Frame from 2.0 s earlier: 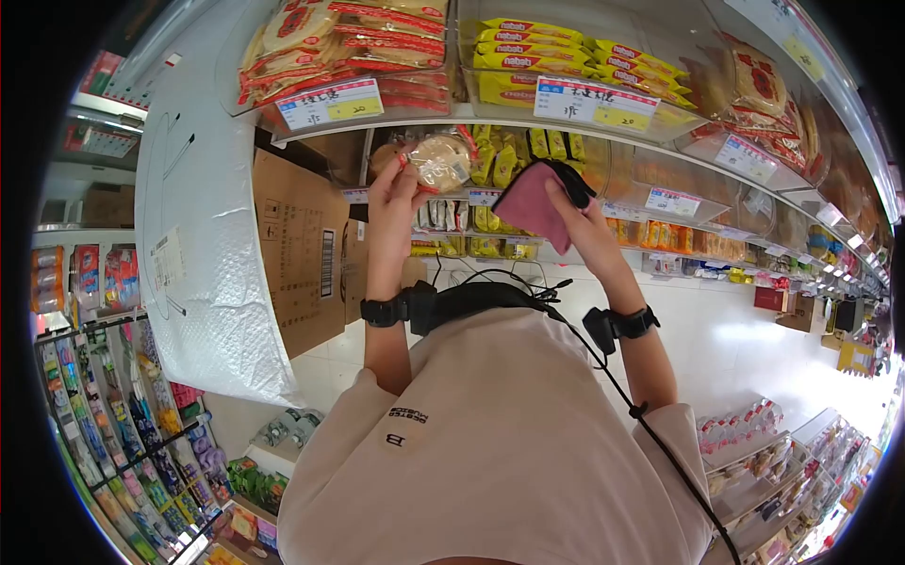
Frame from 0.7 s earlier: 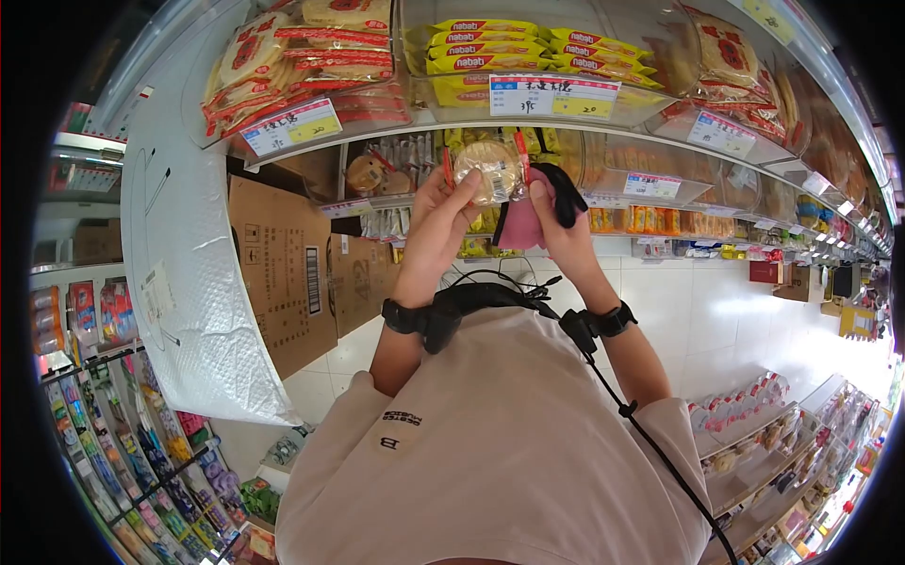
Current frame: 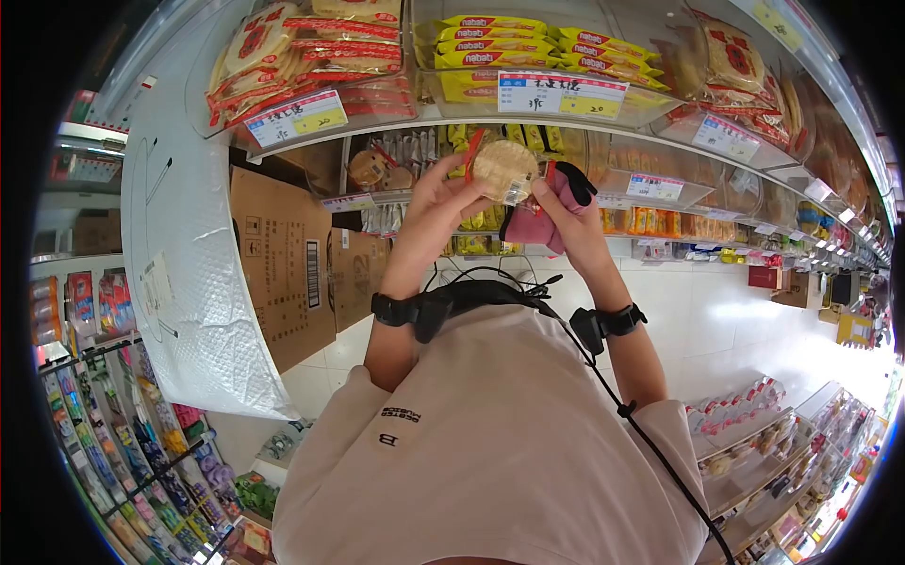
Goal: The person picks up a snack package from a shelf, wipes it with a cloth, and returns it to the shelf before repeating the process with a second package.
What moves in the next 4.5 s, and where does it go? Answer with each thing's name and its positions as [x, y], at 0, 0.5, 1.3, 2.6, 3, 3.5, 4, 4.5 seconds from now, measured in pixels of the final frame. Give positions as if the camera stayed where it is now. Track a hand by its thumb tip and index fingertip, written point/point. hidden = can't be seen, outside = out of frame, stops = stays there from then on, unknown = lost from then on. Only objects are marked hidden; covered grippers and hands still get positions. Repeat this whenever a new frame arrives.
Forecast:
pink cloth with black edge: [546, 209] [529, 213] [548, 189] [498, 169] [525, 155] [554, 159] [489, 173] [477, 179]
round cracker pack with red trim: [505, 169] [497, 171] [468, 167] hidden [500, 182] [510, 159] hidden hidden
left hand: [478, 177]/[480, 152] [451, 161]/[473, 163] [452, 152]/[463, 130] [450, 126]/[497, 128] [491, 146]/[491, 150] [493, 151]/[477, 133] [435, 139]/[496, 131] [445, 146]/[480, 138]
right hand: [538, 186]/[537, 178] [514, 207]/[519, 192] [555, 178]/[548, 186] [482, 211]/[484, 155] [521, 156]/[505, 146] [522, 163]/[529, 129] [477, 208]/[486, 153] [468, 212]/[470, 158]

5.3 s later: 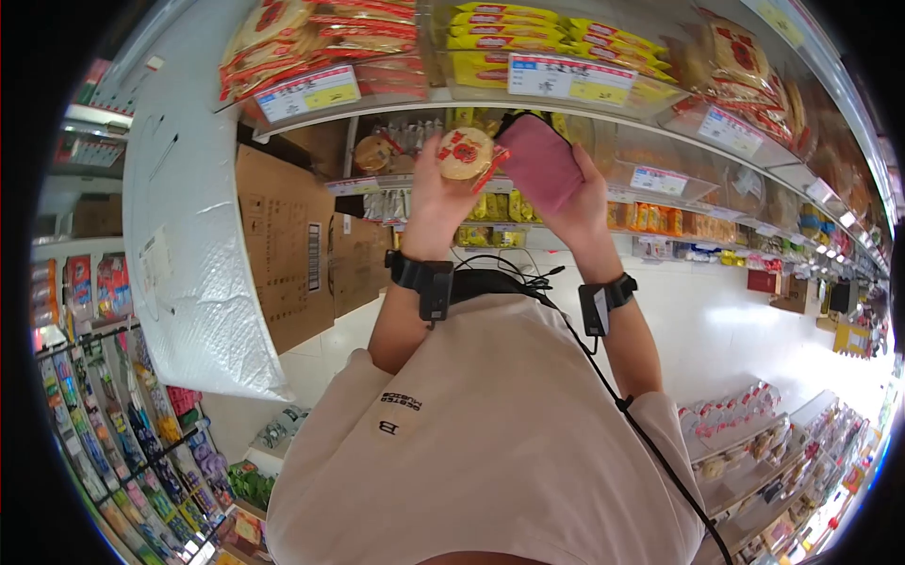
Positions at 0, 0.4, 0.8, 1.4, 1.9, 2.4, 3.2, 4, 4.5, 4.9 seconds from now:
pink cloth with black edge: [539, 160] [553, 161] [553, 171] [564, 173] [587, 187] [568, 193] [555, 196] [699, 239] [826, 241] [841, 233]
round cracker pack with red trim: [465, 154] [496, 153] [502, 156] [492, 155] [529, 179] [471, 159] [503, 156] [638, 203] [825, 165] [837, 166]
left hand: [438, 132]/[467, 129] [467, 129]/[482, 126] [485, 128]/[493, 127] [458, 130]/[470, 126] [504, 151]/[513, 148] [460, 149]/[477, 151] [481, 132]/[498, 127] [493, 132]/[524, 161] [466, 139]/[484, 148] [443, 139]/[462, 146]
right hand: [577, 146]/[536, 131] [583, 159]/[555, 137] [528, 159]/[518, 135] [583, 145]/[557, 138] [609, 181]/[588, 160] [590, 180]/[581, 166] [572, 171]/[553, 158] [669, 236]/[661, 197] [821, 210]/[837, 204] [831, 201]/[848, 200]

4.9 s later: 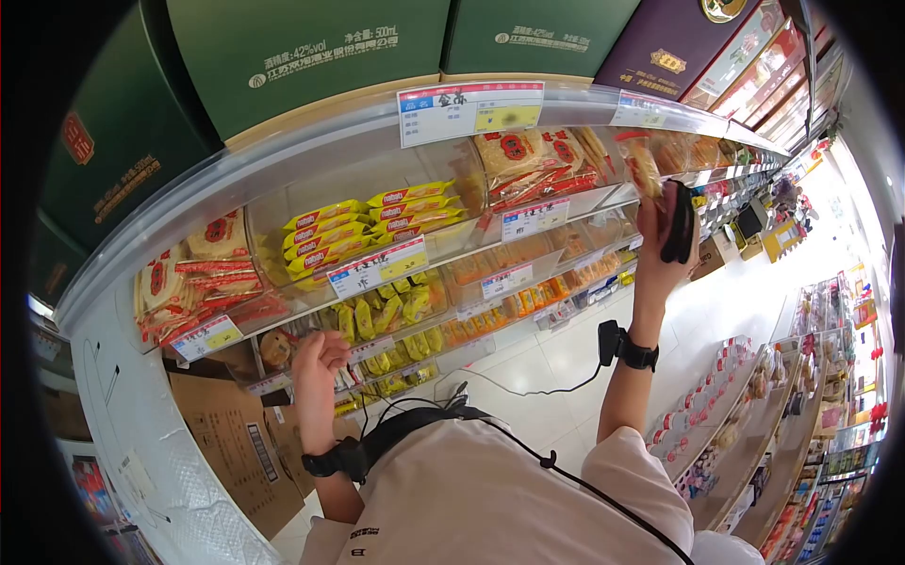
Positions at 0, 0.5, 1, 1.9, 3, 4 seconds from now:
pink cloth with black edge: [674, 222] [646, 160] [656, 176] [628, 279] [397, 359] [425, 330]
round cracker pack with red trim: [643, 169] [617, 148] hidden hidden hidden hidden
round cracker pack with red trim: [277, 347] [277, 347] [277, 347] [272, 336] [353, 357] [372, 350]
left hand: [317, 336]/[333, 336] [315, 341]/[331, 342] [279, 351]/[292, 346] [296, 335]/[273, 318] [351, 362]/[348, 343] [378, 368]/[361, 331]
right hand: [651, 204]/[668, 189] [617, 160]/[629, 150] [629, 170]/[647, 158] [623, 271]/[634, 260] [380, 349]/[369, 335] [406, 345]/[403, 317]

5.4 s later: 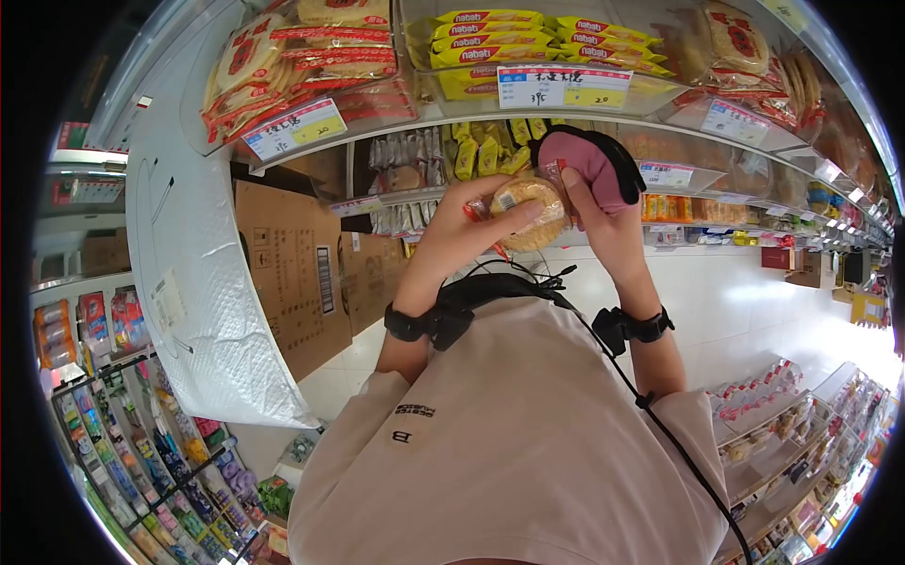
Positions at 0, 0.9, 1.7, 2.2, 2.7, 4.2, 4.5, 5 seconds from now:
pink cloth with black edge: [591, 169] [577, 191] [583, 182] [585, 174] [541, 209] [499, 162] [478, 195] [506, 156]
round cracker pack with red trim: [526, 213] [508, 227] [503, 220] [500, 216] [478, 187] hidden [470, 147] [494, 199]
left hand: [539, 213]/[535, 202] [524, 214]/[521, 200] [525, 207]/[525, 193] [517, 193]/[518, 179] [470, 154]/[488, 147] [456, 145]/[503, 139] [408, 141]/[470, 128] [465, 143]/[500, 135]
right hand: [567, 175]/[571, 148] [558, 213]/[558, 170] [566, 191]/[570, 168] [569, 174]/[568, 161] [521, 217]/[519, 185] [500, 187]/[491, 150] [485, 240]/[467, 191] [506, 179]/[498, 136]

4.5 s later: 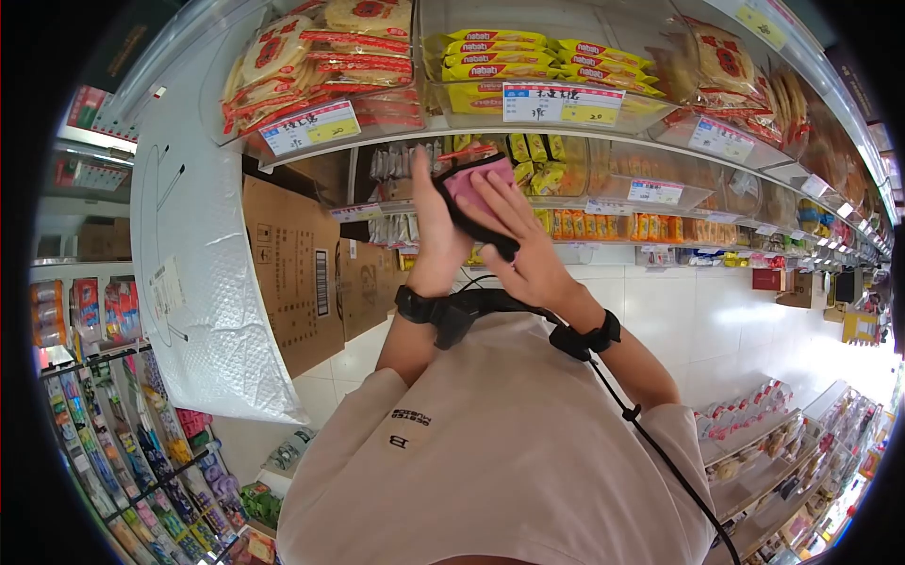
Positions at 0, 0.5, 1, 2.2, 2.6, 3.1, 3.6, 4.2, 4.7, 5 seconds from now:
pink cloth with black edge: [478, 202] [506, 168] [547, 185] [521, 165] [493, 177] [539, 189] [542, 192] [540, 211] [566, 227] [680, 241]
round cracker pack with red trim: [472, 158] [492, 207] [505, 195] [503, 203] [497, 191] [489, 177] [490, 165] [493, 172] [517, 199] [630, 195]
left hand: [415, 148]/[473, 140] [468, 153]/[501, 148] [492, 162]/[500, 173] [470, 149]/[511, 148] [455, 156]/[486, 147] [466, 147]/[486, 138] [470, 146]/[485, 136] [473, 148]/[481, 134] [500, 171]/[508, 162] [452, 151]/[479, 159]
right hand: [483, 245]/[467, 198] [505, 189]/[499, 149] [552, 166]/[526, 165] [510, 185]/[513, 145] [497, 216]/[493, 161] [538, 166]/[518, 158] [540, 167]/[533, 159] [532, 187]/[525, 177] [550, 217]/[545, 203] [663, 229]/[661, 201]

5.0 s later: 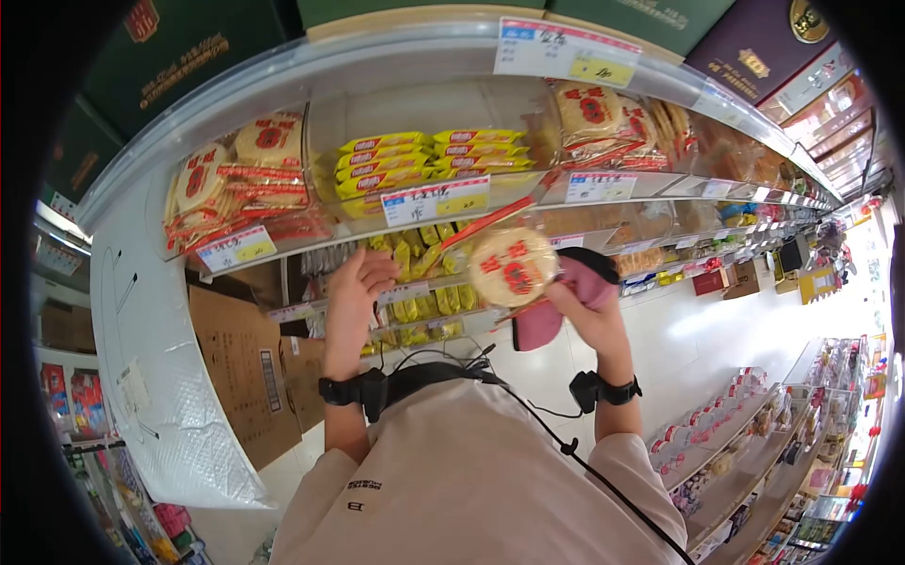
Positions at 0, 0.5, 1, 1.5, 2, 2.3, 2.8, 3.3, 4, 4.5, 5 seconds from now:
pink cloth with black edge: [566, 294] [677, 216] [659, 185] [659, 186] [658, 230] [647, 258] [638, 285] [592, 294] [411, 277] [376, 290] [296, 302]
round cracker pack with red trim: [512, 266] [678, 155] [655, 125] [651, 116] [651, 116] hidden hidden hidden hidden hidden hidden
round cracker pack with red trim: hidden hidden hidden hidden hidden hidden hidden hidden [377, 297] [333, 305] hidden
left hand: [359, 252]/[384, 255] [331, 262]/[345, 259] [326, 273]/[342, 269] [329, 273]/[343, 268] [324, 239]/[332, 237] [351, 217]/[323, 204] [341, 207]/[344, 217] [325, 226]/[327, 225] [353, 282]/[356, 277] [318, 301]/[324, 282] [281, 304]/[310, 284]
right hand: [547, 288]/[542, 263] [706, 194]/[696, 179] [689, 162]/[678, 151] [672, 160]/[673, 151] [683, 215]/[675, 201] [672, 242]/[663, 226] [657, 270]/[653, 255] [604, 275]/[606, 256] [393, 286]/[391, 270] [355, 288]/[356, 273] [306, 336]/[283, 286]

